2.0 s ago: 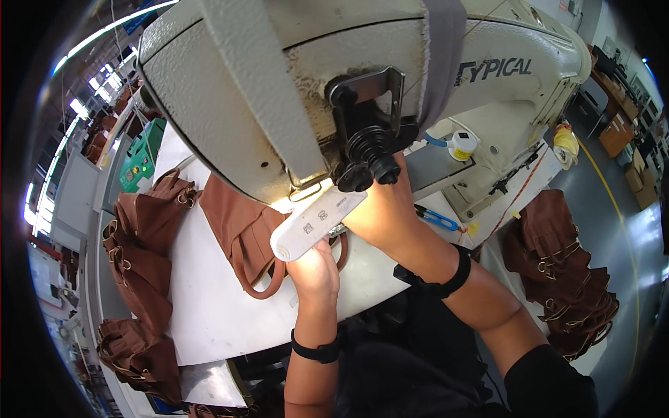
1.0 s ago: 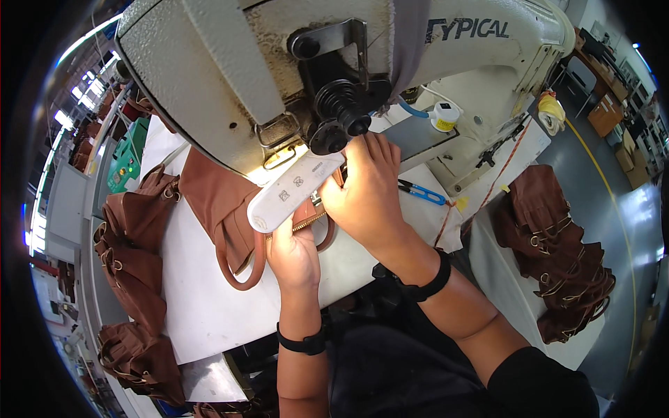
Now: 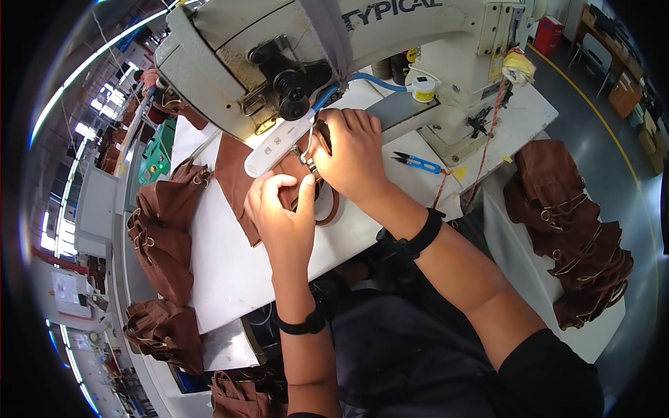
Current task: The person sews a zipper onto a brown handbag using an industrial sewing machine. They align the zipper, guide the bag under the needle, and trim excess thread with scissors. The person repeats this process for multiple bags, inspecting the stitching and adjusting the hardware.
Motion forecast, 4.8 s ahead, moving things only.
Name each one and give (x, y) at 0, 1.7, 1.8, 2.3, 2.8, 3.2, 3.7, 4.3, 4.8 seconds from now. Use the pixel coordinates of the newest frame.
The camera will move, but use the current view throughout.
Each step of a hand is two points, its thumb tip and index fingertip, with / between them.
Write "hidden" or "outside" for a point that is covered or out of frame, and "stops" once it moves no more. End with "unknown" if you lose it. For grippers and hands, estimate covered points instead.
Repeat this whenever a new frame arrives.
brown handbag with gold zipper: (256, 186) (258, 180) (252, 177) (249, 174) (248, 175) (250, 189) (263, 193) (250, 190) (263, 194)
sewing machine handwheel: outside outside outside outside outside (515, 2) hidden hidden hidden
left hand: (306, 183)/(292, 181) (299, 194)/(309, 170) (298, 195)/(306, 171) (293, 196)/(307, 172) (291, 196)/(308, 172) (292, 198)/(304, 176) (298, 196)/(302, 172) stops

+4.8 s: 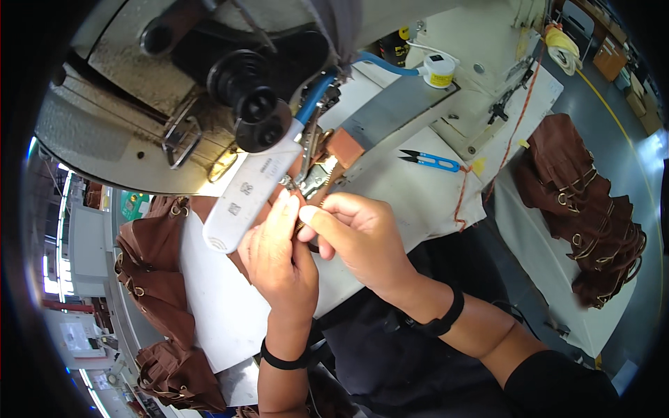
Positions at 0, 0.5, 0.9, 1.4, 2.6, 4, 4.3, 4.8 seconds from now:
brown handbag with gold zipper: (246, 235) (220, 223) (217, 222) (217, 220) (218, 224) (222, 207) (216, 209) (220, 215)
left hand: (291, 232)/(292, 202) (292, 229)/(296, 204) (289, 223)/(295, 202) (293, 210)/(292, 199) (285, 206)/(288, 197) (288, 208)/(287, 196) (286, 209)/(286, 204) (283, 208)/(284, 195)
right hand: (308, 210)/(309, 230) (312, 205)/(316, 222) (312, 193)/(315, 213) (321, 175)/(332, 187) (305, 165)/(308, 178) unknown

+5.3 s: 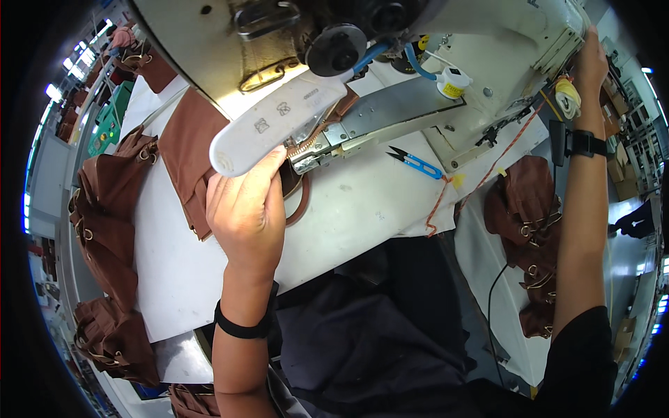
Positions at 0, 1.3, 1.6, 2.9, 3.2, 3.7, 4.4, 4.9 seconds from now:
brown handbag with gold zipper: (199, 159) (236, 189) (212, 176) (284, 277) (290, 273) (290, 274) (284, 275) (278, 266)
sewing machine handwheel: (585, 29) (580, 43) (586, 31) stops
left hand: (269, 166)/(277, 154) (253, 140)/(265, 118) (281, 138)/(291, 104) (268, 163)/(272, 164) (266, 162)/(274, 166) (268, 164)/(274, 166) (272, 163)/(275, 151) (264, 141)/(276, 135)
right hand: (588, 29)/(575, 32) (569, 2)/(562, 6) (608, 51)/(602, 45) (344, 152)/(329, 141) (337, 224)/(316, 214) (332, 239)/(316, 234) (327, 249)/(348, 265) (321, 220)/(343, 245)

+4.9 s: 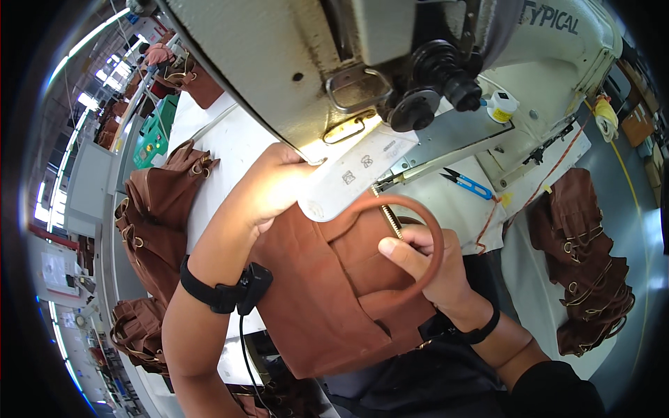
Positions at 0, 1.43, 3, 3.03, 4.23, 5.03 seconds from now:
brown handbag with gold zipper: (340, 282) (354, 275) (350, 265) (348, 265) (337, 248) (303, 263)
left hand: (328, 164)/(338, 157) (288, 243)/(290, 210) (387, 303)/(394, 303) (388, 304)/(395, 304) (415, 307)/(424, 273) (419, 248)/(394, 227)
right hand: (383, 241)/(402, 264) (417, 268)/(402, 270) (395, 283)/(401, 303) (395, 284)/(401, 304) (393, 295)/(409, 311) (401, 279)/(407, 291)

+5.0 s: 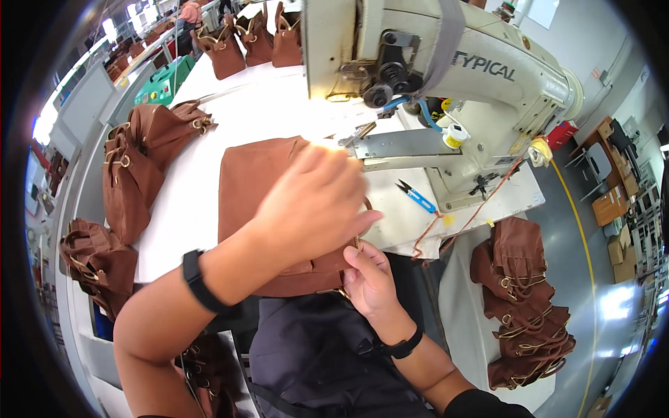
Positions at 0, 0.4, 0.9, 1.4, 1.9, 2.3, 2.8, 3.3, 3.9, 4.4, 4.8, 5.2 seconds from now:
brown handbag with gold zipper: (274, 204) (301, 195) (299, 197) (292, 186) (278, 175) (272, 162) (278, 151) (276, 161) (273, 147) stops
left hand: (367, 214)/(352, 190) (333, 276)/(321, 216) (347, 275)/(324, 223) (348, 252)/(326, 201) (339, 227)/(330, 186) (325, 205)/(327, 174) (330, 205)/(322, 164) (315, 192)/(325, 179) (314, 178)/(321, 169) (311, 173)/(316, 166) (313, 168)/(318, 159) (319, 167)/(322, 157)
right hand: (346, 247)/(348, 257) (338, 247)/(343, 270) (342, 252)/(345, 276) (341, 229)/(341, 251) (336, 201)/(336, 222) (333, 182)/(333, 202) (338, 169)/(338, 191) (336, 178)/(329, 191) (340, 167)/(328, 177) (339, 166)/(328, 178) (340, 160)/(327, 173) (349, 147)/(339, 154)

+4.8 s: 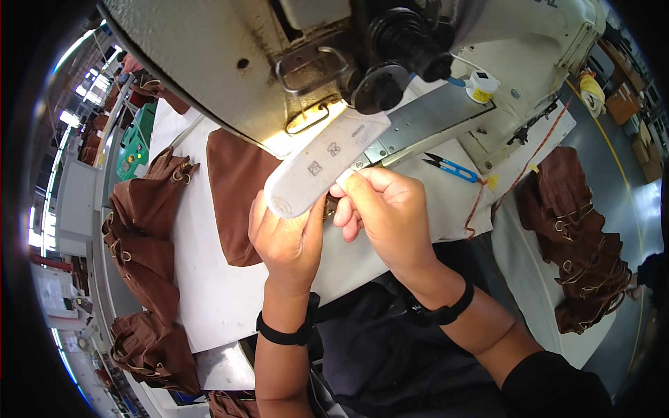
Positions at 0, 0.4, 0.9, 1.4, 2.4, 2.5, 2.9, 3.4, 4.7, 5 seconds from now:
left hand: (315, 190)/(317, 179) (322, 188)/(320, 177) (316, 187)/(315, 175) (315, 181)/(314, 171) (314, 181)/(312, 169) (321, 176)/(318, 169) (315, 179)/(314, 168) stops
right hand: (345, 172)/(335, 195) (350, 154)/(341, 164) (345, 152)/(349, 173) (347, 152)/(346, 170) (567, 93)/(541, 61) unknown

